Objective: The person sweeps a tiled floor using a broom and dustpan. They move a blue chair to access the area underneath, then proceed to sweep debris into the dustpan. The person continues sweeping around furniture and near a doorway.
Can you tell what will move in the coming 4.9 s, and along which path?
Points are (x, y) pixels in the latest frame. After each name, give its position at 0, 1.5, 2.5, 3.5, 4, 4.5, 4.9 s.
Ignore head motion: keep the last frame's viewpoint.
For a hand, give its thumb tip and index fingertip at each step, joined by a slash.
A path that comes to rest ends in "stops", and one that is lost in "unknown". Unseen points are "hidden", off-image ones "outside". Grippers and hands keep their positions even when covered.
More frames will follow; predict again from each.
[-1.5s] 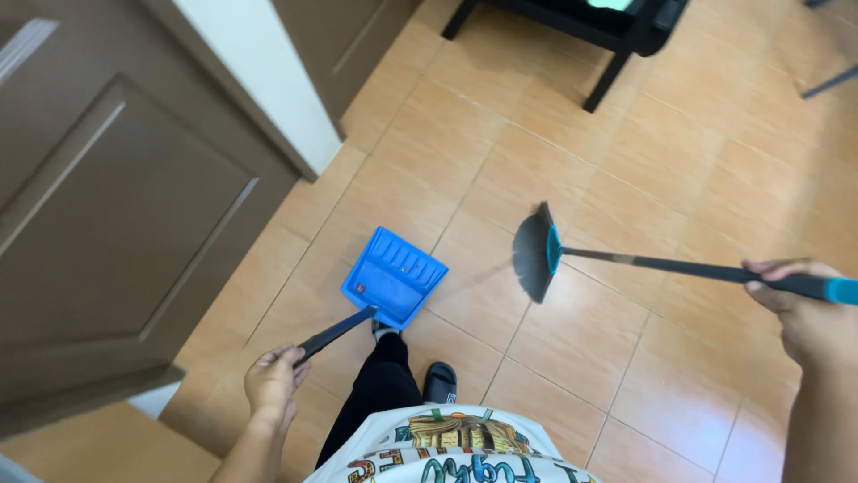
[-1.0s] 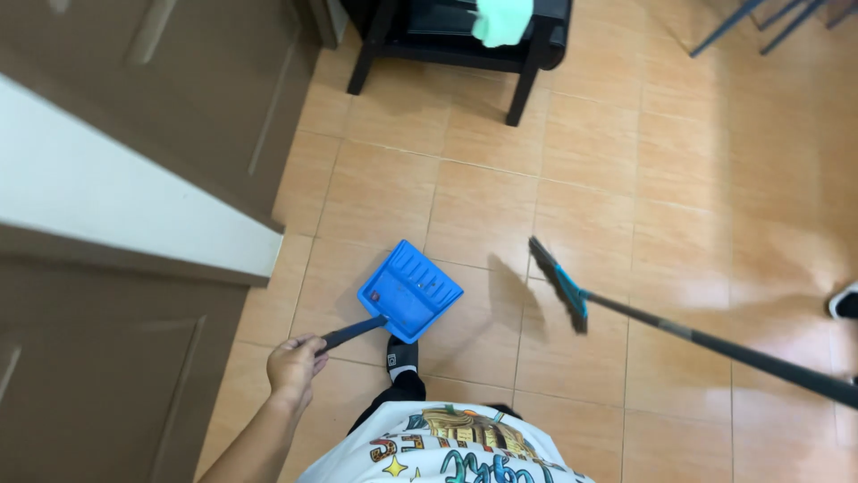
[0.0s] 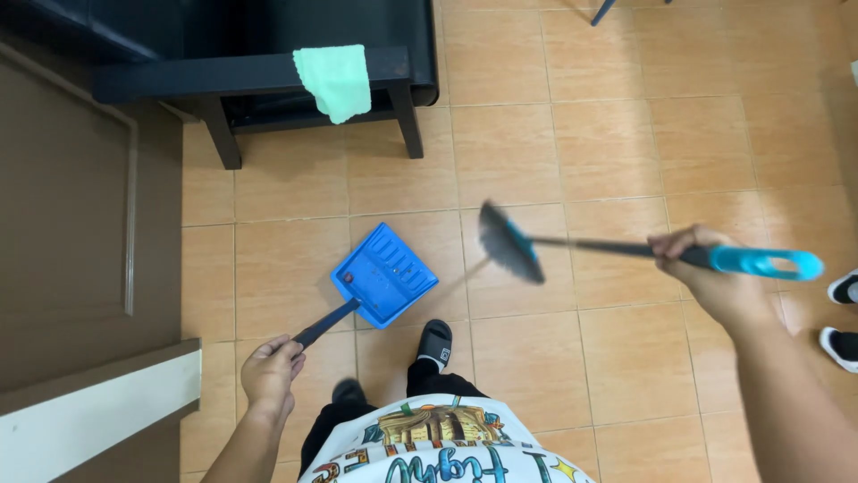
blue long-handled dustpan: (382, 278) (304, 242) (323, 262) (556, 178) (595, 147) (584, 67) (581, 29)
gray and teal broom: (617, 247) (526, 229) (427, 219) hidden hidden (629, 245) (732, 95)
left hand: (296, 344)/(290, 338) (197, 300)/(197, 295) (218, 315)/(221, 309) (466, 186)/(460, 181) (515, 121)/(510, 120) (504, 56)/(498, 57) (517, 35)/(506, 35)
right hand: (658, 262)/(670, 260) (505, 284)/(506, 287) (482, 228)/(468, 232) unknown

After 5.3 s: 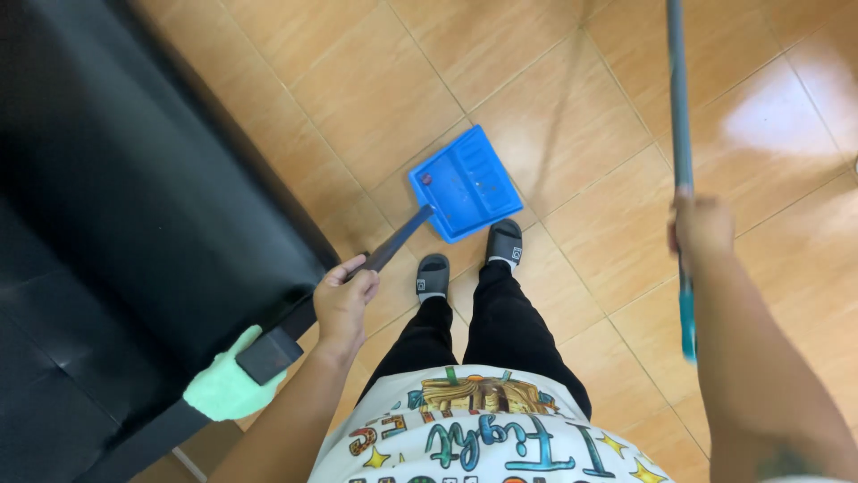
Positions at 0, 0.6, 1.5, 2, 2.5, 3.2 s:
blue long-handled dustpan: (464, 185) (470, 274) (449, 438) (370, 371) (286, 324) (308, 308)
gray and teal broom: (680, 114) (569, 310) (462, 334) (361, 357) (184, 177) (450, 215)
left hand: (371, 273)/(364, 256) (393, 304)/(391, 283) (356, 444)/(358, 423) (323, 408)/(328, 386) (272, 379)/(279, 353) (289, 357)/(294, 332)
right hand: (679, 191)/(671, 210) (558, 482)/outside unknown

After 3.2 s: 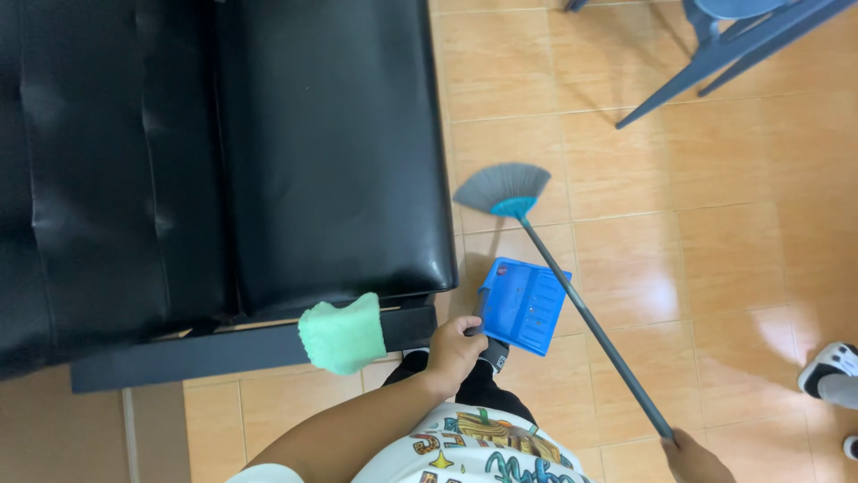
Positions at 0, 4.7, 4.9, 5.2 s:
blue long-handled dustpan: (523, 306) outside outside (118, 468)
gray and teal broom: (570, 291) hidden outside outside
left hand: (484, 338)/(480, 319) outside/(120, 474) (90, 472)/(91, 462) (81, 458)/(87, 452)

